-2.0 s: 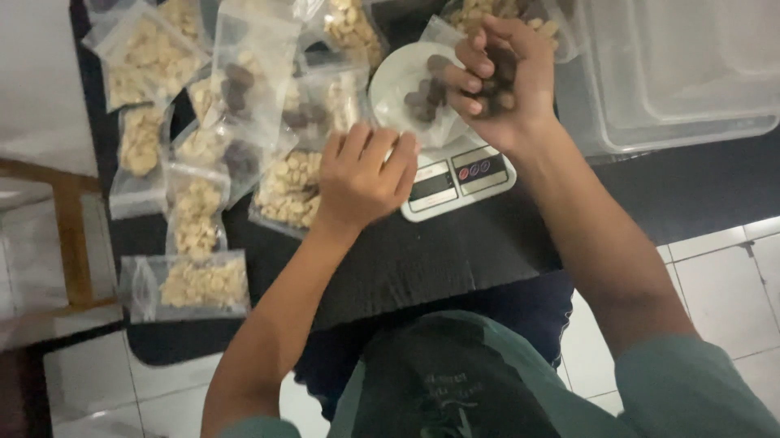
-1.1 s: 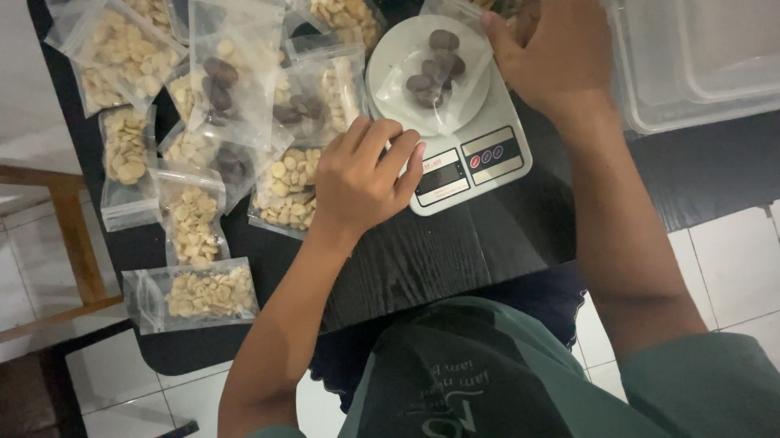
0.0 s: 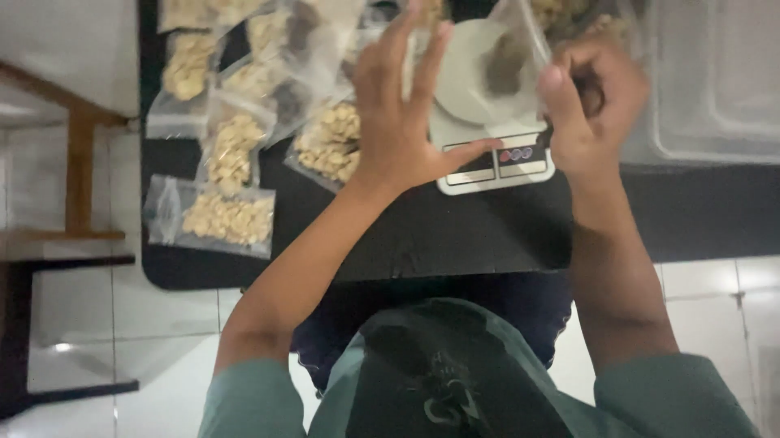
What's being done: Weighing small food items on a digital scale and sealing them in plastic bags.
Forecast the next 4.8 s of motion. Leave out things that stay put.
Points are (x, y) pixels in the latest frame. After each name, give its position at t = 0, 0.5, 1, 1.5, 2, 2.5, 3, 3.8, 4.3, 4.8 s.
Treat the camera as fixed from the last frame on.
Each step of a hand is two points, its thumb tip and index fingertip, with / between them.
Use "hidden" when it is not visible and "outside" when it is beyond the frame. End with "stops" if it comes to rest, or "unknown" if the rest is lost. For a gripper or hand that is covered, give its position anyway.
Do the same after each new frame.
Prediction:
small zip bag of dates: (509, 61) (330, 112) (297, 125) (297, 125) (297, 125) (297, 125) (297, 125) (297, 125) (297, 125) hidden
handful of dark dates: (590, 92) (532, 111) (487, 126) (484, 120) (481, 113) (477, 107) outside hidden hidden hidden
left hand: (507, 143)/(446, 36) (367, 130)/(279, 62) (473, 190)/(469, 118) (510, 135)/(520, 100) (490, 127)/(482, 113) (499, 124)/(489, 59) (487, 118)/(468, 67) (443, 62)/(416, 32) (409, 38)/(379, 13) outside
right hand: (551, 69)/(553, 90) (469, 97)/(466, 130) (487, 64)/(471, 98) (509, 57)/(462, 76) (527, 47)/(413, 60) (472, 40)/(442, 71) outside outside outside outside

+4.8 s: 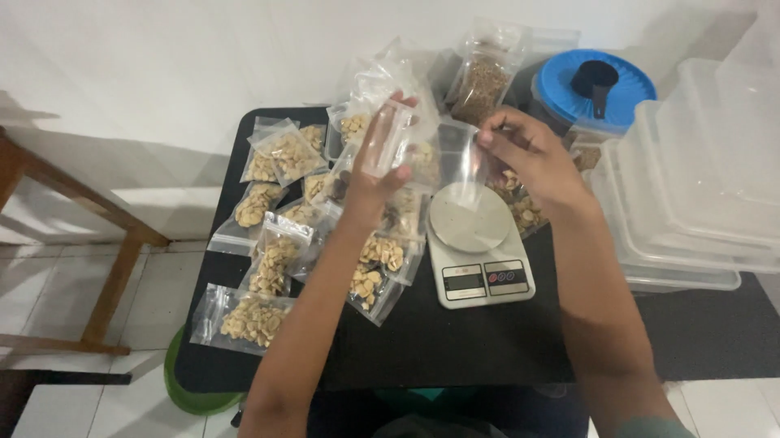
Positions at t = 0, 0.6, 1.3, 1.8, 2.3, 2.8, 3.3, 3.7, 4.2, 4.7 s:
clear zip bag, later holding dates: (427, 146) (410, 175) (407, 183) (410, 183) (416, 192) (408, 188) (414, 192) (431, 202) (438, 195) (406, 151)
left hand: (409, 173)/(396, 92) (416, 224)/(445, 135) (415, 224)/(449, 145) (444, 223)/(458, 157) (445, 228)/(454, 159) (440, 218)/(452, 164) (450, 224)/(458, 167) (469, 243)/(476, 177) (458, 239)/(467, 174) (432, 154)/(422, 113)
right hand: (481, 131)/(480, 140) (454, 179)/(456, 144) (430, 193)/(422, 159) (428, 185)/(433, 176) (436, 183)/(432, 187) (428, 193)/(427, 186) (437, 211)/(431, 198) (443, 233)/(436, 224) (453, 225)/(463, 230) (534, 99)/(525, 98)

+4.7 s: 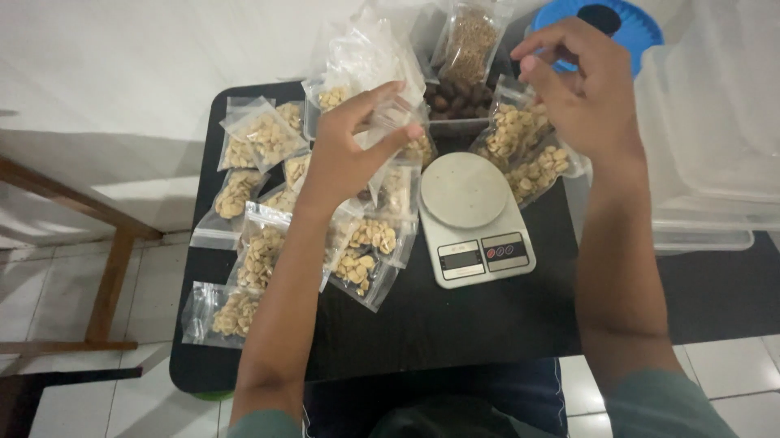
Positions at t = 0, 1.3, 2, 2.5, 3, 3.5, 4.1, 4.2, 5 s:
clear zip bag, later holding dates: (388, 128) (443, 166) (431, 190) (394, 128) (392, 122) (403, 124) (404, 124) (403, 123) (391, 120)
left hand: (416, 130)/(403, 82) (460, 163)/(475, 142) (442, 191)/(465, 166) (421, 121)/(390, 94) (414, 119)/(387, 100) (428, 124)/(394, 104) (428, 122)/(395, 104) (426, 122)/(394, 104) (415, 122)/(387, 88)
right hand: (529, 56)/(519, 56) (434, 180)/(456, 194) (439, 197)/(441, 200) (452, 103)/(445, 86) (425, 105)/(431, 72) (406, 114)/(416, 93) (410, 106)/(419, 86) (409, 103)/(418, 85) (407, 101)/(418, 109)

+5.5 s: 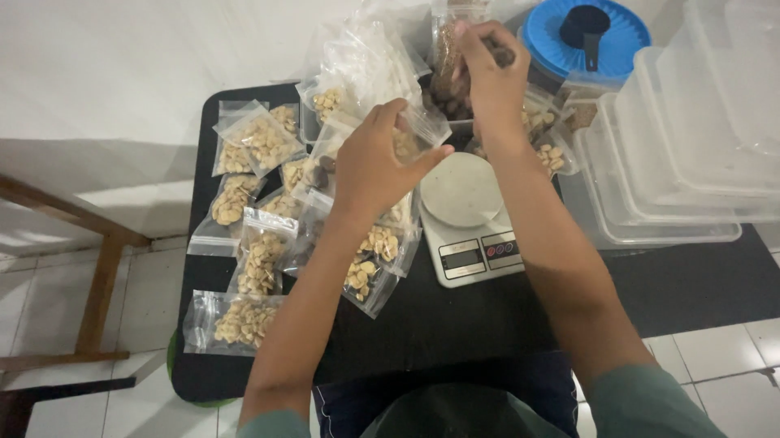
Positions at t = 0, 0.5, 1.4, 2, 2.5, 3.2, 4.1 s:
clear zip bag, later holding dates: (417, 131) (433, 131) (441, 134) (444, 140) (445, 144) (429, 142) (424, 147)
handful of dark dates: (500, 55) (485, 91) (495, 95) (502, 97) (514, 80) (465, 99) (423, 164)
left hand: (452, 148)/(407, 102) (465, 162)/(417, 107) (475, 166)/(425, 106) (484, 174)/(435, 104) (491, 179)/(433, 109) (478, 177)/(407, 116) (483, 195)/(419, 111)
right hand: (461, 28)/(458, 61) (458, 57)/(445, 86) (472, 74)/(455, 80) (529, 50)/(487, 75) (495, 79)/(518, 59) (442, 110)/(483, 80) (436, 150)/(451, 157)

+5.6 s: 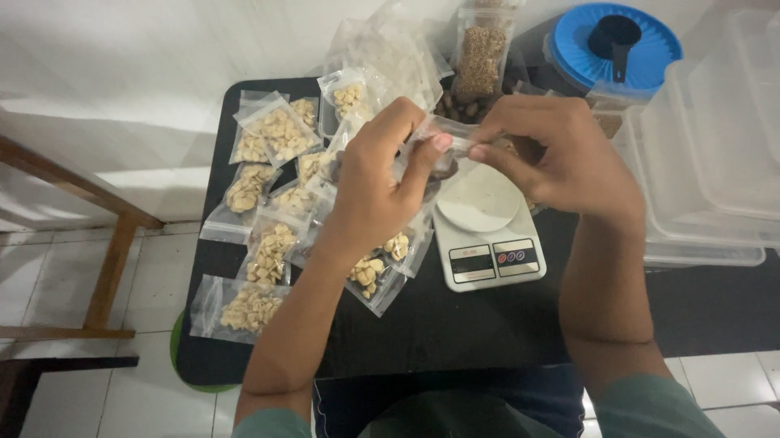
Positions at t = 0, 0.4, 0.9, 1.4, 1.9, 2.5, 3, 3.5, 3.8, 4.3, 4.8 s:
clear zip bag, later holding dates: (441, 152) (439, 160) (474, 165) (483, 187) (483, 187) (483, 187) (484, 178) (477, 160) (442, 175) (346, 120) (308, 141)
handful of dark dates: (444, 165) (443, 174) (465, 190) (479, 193) (479, 193) (479, 193) (481, 187) (475, 178) (434, 187) (347, 125) (306, 152)
left hand: (444, 138)/(428, 152) (457, 150)/(461, 143) (471, 172)/(452, 132) (471, 189)/(467, 172) (469, 183)/(468, 168) (471, 227)/(472, 173) (470, 215)/(489, 175) (502, 200)/(491, 127) (446, 210)/(443, 137) (386, 143)/(306, 78) (338, 158)/(301, 105)
right hand: (468, 151)/(468, 152) (466, 149)/(472, 153) (512, 145)/(516, 154) (517, 156)/(518, 154) (516, 171)/(527, 157) (507, 177)/(525, 150) (501, 175)/(503, 174) (514, 193)/(506, 151) (507, 216)/(479, 174) (478, 221)/(458, 215) (472, 240)/(454, 229)

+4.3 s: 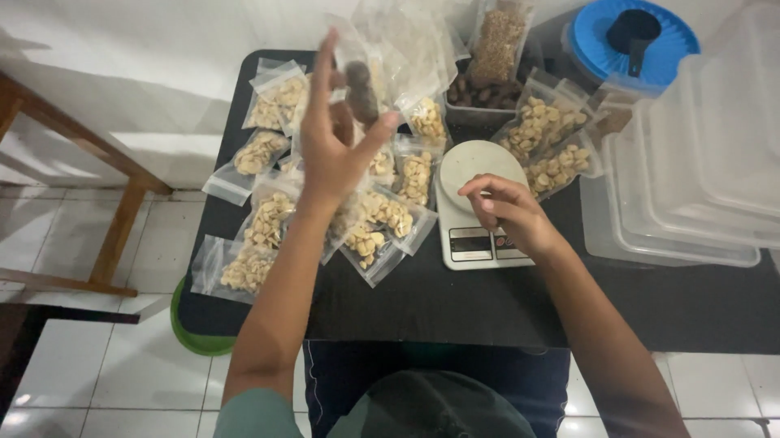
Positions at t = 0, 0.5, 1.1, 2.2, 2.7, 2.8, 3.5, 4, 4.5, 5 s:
clear zip bag, later holding dates: (361, 88) (321, 112) (287, 146) stops
empty clear zip bag: hidden hidden hidden hidden (420, 23) (432, 15) (424, 117) (452, 170) (451, 158) (446, 180)
handful of dark dates: (361, 92) (318, 122) (289, 150) stops
left hand: (397, 114)/(326, 40) (350, 130)/(317, 75) (425, 170)/(417, 124) (366, 133)/(375, 112) (368, 140)/(375, 133) (367, 136)/(372, 136) (446, 187)/(378, 58) (453, 219)/(481, 137) (447, 215)/(477, 141) (473, 218)/(475, 165)
right hand: (479, 201)/(460, 195) (472, 222)/(455, 209) (466, 191)/(457, 165) (412, 42)/(422, 14) (416, 18)/(432, 22) outside/(459, 6) (482, 90)/(473, 96) (473, 160)/(472, 116) (459, 166)/(469, 152) (474, 204)/(457, 190)

